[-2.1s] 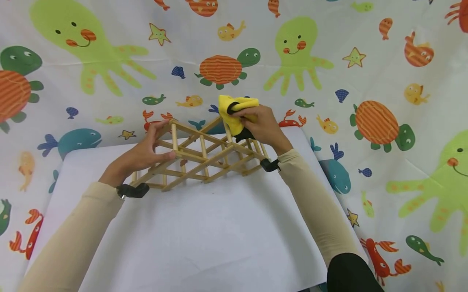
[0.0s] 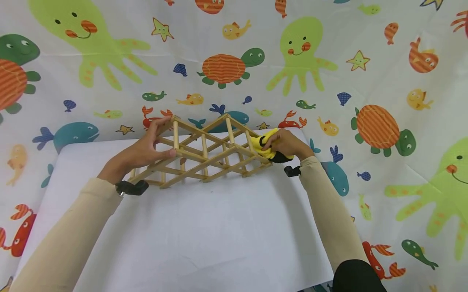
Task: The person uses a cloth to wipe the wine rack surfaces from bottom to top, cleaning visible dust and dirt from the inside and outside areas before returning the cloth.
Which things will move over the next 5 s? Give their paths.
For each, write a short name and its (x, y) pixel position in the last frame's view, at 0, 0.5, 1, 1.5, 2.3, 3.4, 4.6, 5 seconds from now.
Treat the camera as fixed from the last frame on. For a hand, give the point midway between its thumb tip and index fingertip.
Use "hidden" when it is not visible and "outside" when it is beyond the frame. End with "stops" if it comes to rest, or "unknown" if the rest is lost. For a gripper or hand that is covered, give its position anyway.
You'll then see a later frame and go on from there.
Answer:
yellow and black cloth: (268, 145) (267, 141) (263, 139) (268, 147) (264, 158) (272, 169) (188, 118) (182, 133)
left hand: (169, 134) (169, 135) (170, 135) (170, 135) (169, 136) (170, 137) (157, 154) (156, 154)
right hand: (264, 145) (265, 146) (264, 144) (266, 152) (260, 159) (269, 167) (184, 120) (182, 139)

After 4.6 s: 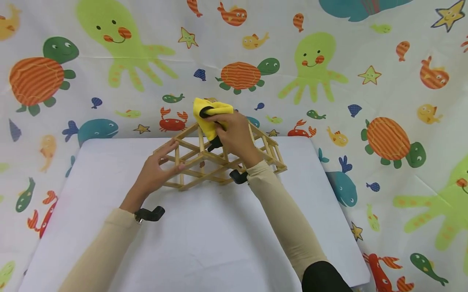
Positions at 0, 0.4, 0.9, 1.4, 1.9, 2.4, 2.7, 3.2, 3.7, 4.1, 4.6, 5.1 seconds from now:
yellow and black cloth: (210, 120) (203, 134) (201, 129) (201, 126) (222, 114) (212, 123) (216, 126) (191, 100) (183, 110) (171, 121) (175, 137) (152, 127)
left hand: (177, 153) (176, 153) (174, 154) (174, 155) (173, 153) (173, 154) (173, 153) (170, 159) (151, 170) stops
right hand: (205, 122) (203, 140) (197, 136) (200, 133) (214, 117) (206, 120) (206, 122) (183, 101) (174, 111) (169, 122) (171, 138) (150, 129)

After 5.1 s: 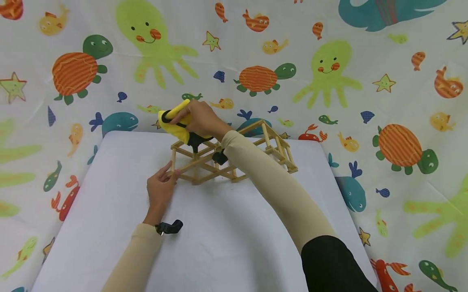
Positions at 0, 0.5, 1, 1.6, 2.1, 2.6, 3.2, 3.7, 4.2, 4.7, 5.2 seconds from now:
yellow and black cloth: (178, 124) (186, 131) (187, 136) (185, 143) (211, 122) (203, 139) (194, 156) (176, 163) (182, 161) (202, 153) (184, 145)
right hand: (175, 126) (183, 130) (184, 137) (184, 148) (203, 121) unknown

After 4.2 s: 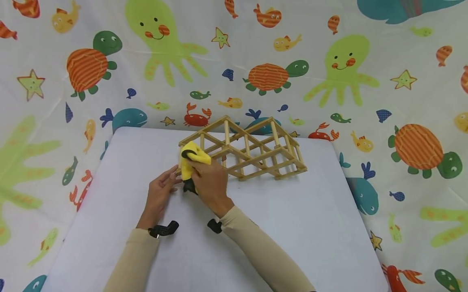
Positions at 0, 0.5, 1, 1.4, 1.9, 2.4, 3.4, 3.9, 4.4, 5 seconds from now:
yellow and black cloth: (191, 163) (211, 155) (193, 147) (215, 105) (209, 127) (205, 125) (179, 133) (178, 153) (179, 159) (169, 150)
right hand: (188, 163) (204, 157) (187, 140) (202, 101) (196, 119) (191, 115) (170, 129) (169, 148) (169, 158) (155, 155)

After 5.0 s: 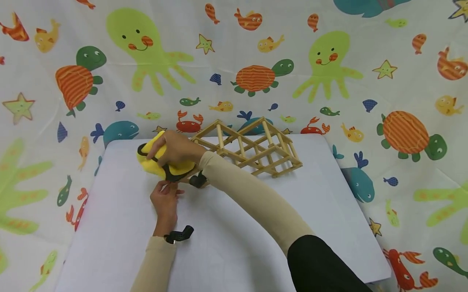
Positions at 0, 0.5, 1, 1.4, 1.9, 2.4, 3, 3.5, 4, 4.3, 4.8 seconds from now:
yellow and black cloth: (162, 159) (200, 171) (237, 207) (244, 218) (247, 216) (254, 206) (299, 141) (281, 128) (277, 133) (301, 127) (297, 144)
left hand: (171, 181) (170, 181) (170, 178) (171, 173) (170, 169) (171, 164) (207, 150) (214, 146) stops
right hand: (149, 165) (188, 173) (228, 204) (236, 212) (240, 210) (248, 203) (294, 138) (275, 125) (271, 132) (295, 126) (289, 142)

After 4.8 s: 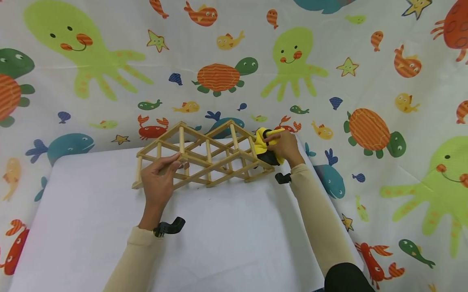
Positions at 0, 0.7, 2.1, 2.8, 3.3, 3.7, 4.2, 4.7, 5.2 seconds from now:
yellow and black cloth: (268, 146) (252, 133) (223, 148) (223, 145) (230, 157) (232, 157) (243, 145) (226, 121) (197, 143)
right hand: (259, 144) (246, 136) (216, 144) (220, 142) (225, 151) (229, 150) (237, 135) (218, 112) (189, 136)

